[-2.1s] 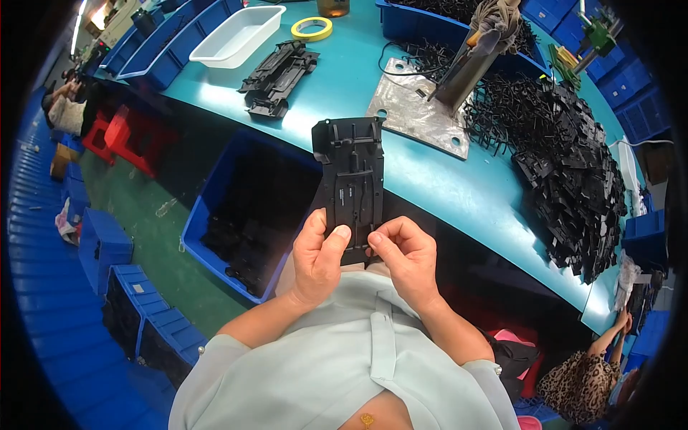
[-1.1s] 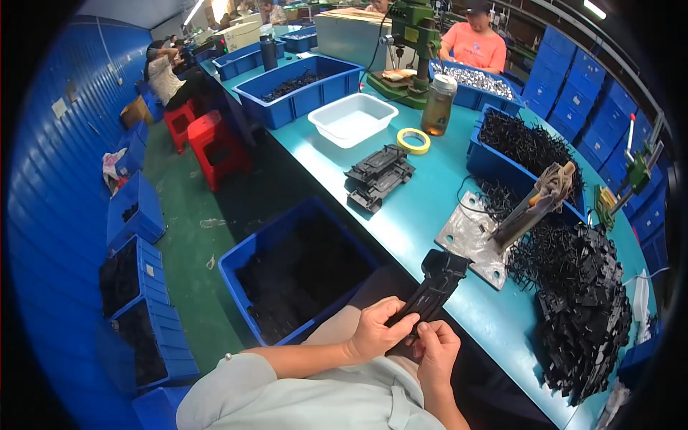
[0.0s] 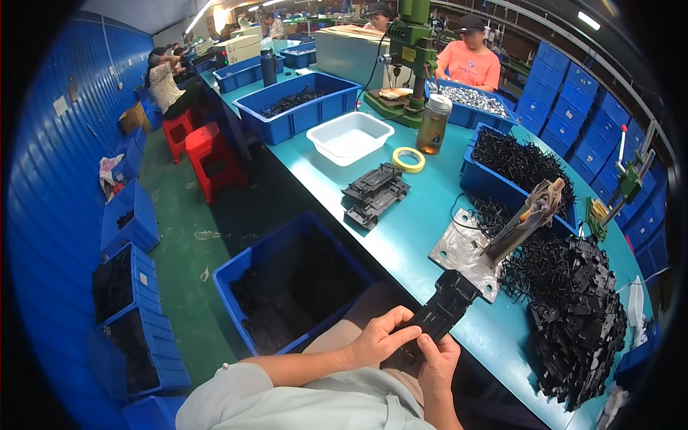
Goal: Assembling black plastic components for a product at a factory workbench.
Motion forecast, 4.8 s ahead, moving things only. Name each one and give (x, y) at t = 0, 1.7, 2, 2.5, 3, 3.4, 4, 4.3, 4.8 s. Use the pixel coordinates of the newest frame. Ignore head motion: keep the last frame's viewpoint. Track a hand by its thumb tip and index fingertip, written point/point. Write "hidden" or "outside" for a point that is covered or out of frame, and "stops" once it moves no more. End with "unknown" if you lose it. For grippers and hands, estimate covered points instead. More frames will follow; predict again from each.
black plastic toy car chassis: (435, 315) (443, 325) (449, 322) (440, 319) (439, 319) (450, 314) (474, 295) (480, 282) (487, 272)
left hand: (413, 333)/(414, 327) (412, 337)/(412, 332) (414, 358)/(422, 333) (412, 332)/(417, 321) (410, 307)/(416, 316) (421, 295)/(427, 306) (448, 266)/(451, 280) (456, 248)/(459, 262) (466, 237)/(471, 251)
right hand: (423, 336)/(424, 328) (436, 343)/(425, 345) (439, 337)/(431, 335) (441, 334)/(431, 334) (434, 336)/(428, 336) (446, 331)/(441, 325) (463, 307)/(458, 299) (472, 290)/(467, 285) (479, 279)/(472, 276)

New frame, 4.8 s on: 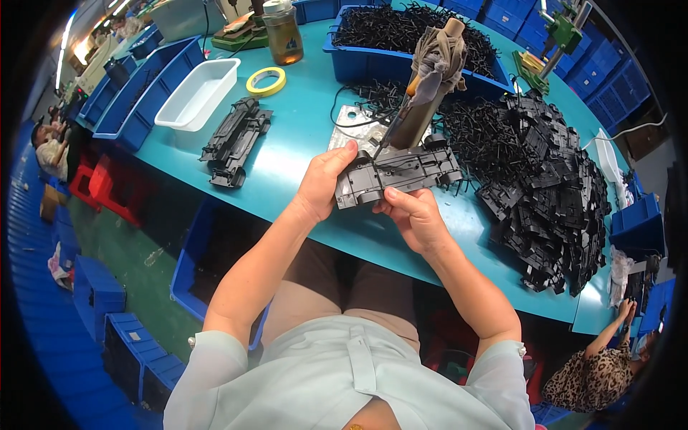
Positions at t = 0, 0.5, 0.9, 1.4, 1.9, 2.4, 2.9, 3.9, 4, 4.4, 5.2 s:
right hand: (390, 189)/(382, 187) (388, 189)/(380, 174) (386, 188)/(379, 171) (388, 187)/(381, 174) (392, 190)/(388, 174) (393, 188)/(390, 171) (386, 194)/(382, 174) (384, 189)/(379, 173) (385, 190)/(380, 173) (385, 189)/(381, 172) (381, 187)/(381, 182)

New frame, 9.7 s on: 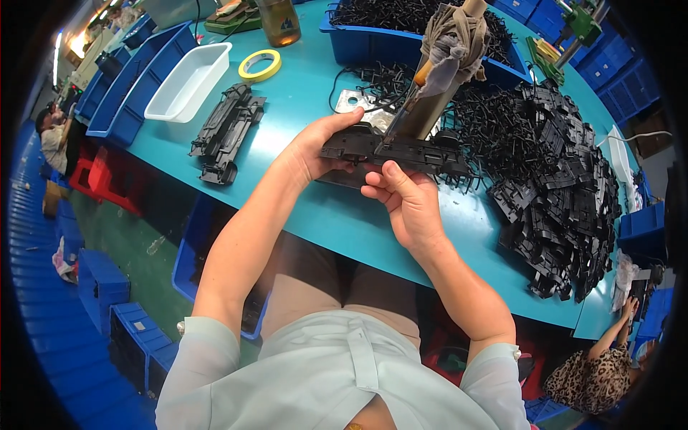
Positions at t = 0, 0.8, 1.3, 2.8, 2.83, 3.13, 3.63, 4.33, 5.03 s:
black plastic toy car chassis: (394, 153) (395, 153) (395, 152) (394, 151) (394, 152) (394, 151) (394, 149) (380, 214) (363, 271)
left hand: (359, 108)/(366, 129) (359, 108)/(368, 131) (358, 108)/(369, 128) (360, 108)/(368, 130) (361, 108)/(368, 130) (360, 108)/(367, 129) (358, 109)/(367, 129) (327, 166)/(347, 183) (289, 250)/(302, 215)

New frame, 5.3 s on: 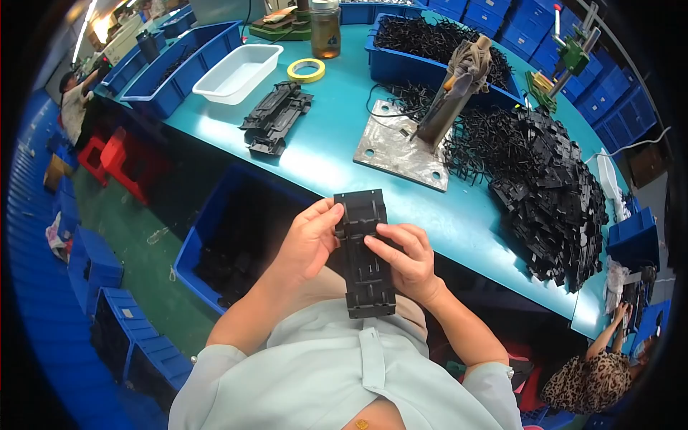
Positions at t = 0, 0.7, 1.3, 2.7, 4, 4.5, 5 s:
black plastic toy car chassis: (364, 255) (366, 278) (372, 281) (370, 282) (366, 282) (356, 272) (358, 294)
left hand: (340, 205)/(353, 202) (358, 235)/(365, 237) (371, 242)/(374, 247) (356, 250)/(359, 248) (350, 260)/(342, 245) (331, 225)/(335, 218) (342, 234)/(341, 230)
right hand: (383, 255)/(373, 240) (388, 245)/(391, 247) (397, 248)/(405, 250) (389, 255)/(395, 261) (377, 257)/(383, 259) (373, 237)/(386, 235) (339, 272)/(357, 238)

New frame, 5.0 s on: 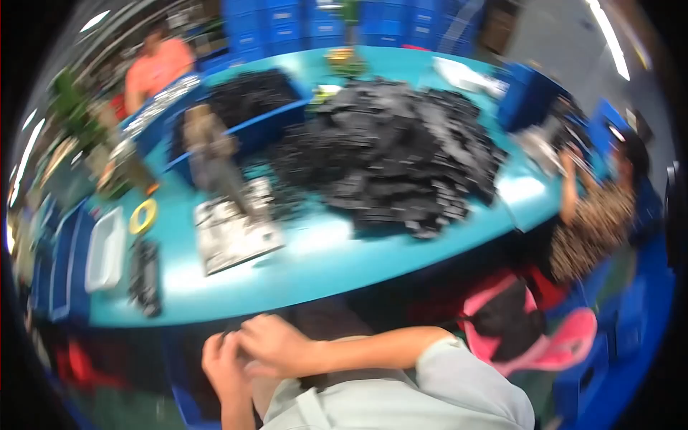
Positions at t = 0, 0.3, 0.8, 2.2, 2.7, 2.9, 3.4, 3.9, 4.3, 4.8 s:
black plastic toy car chassis: (282, 372) (276, 343) (276, 327) (244, 290) (246, 288) (243, 288) (240, 287) stops
left hand: (236, 339)/(234, 335) (246, 332)/(244, 319) (239, 310)/(243, 297) (217, 247)/(236, 246) (217, 246)/(239, 244) (214, 244)/(239, 242) (213, 243)/(240, 242) (208, 242)/(243, 242) stops
right hand: (254, 366)/(242, 337) (261, 333)/(254, 315) (270, 294)/(257, 291) (251, 248)/(249, 255) (251, 244)/(249, 252) stops

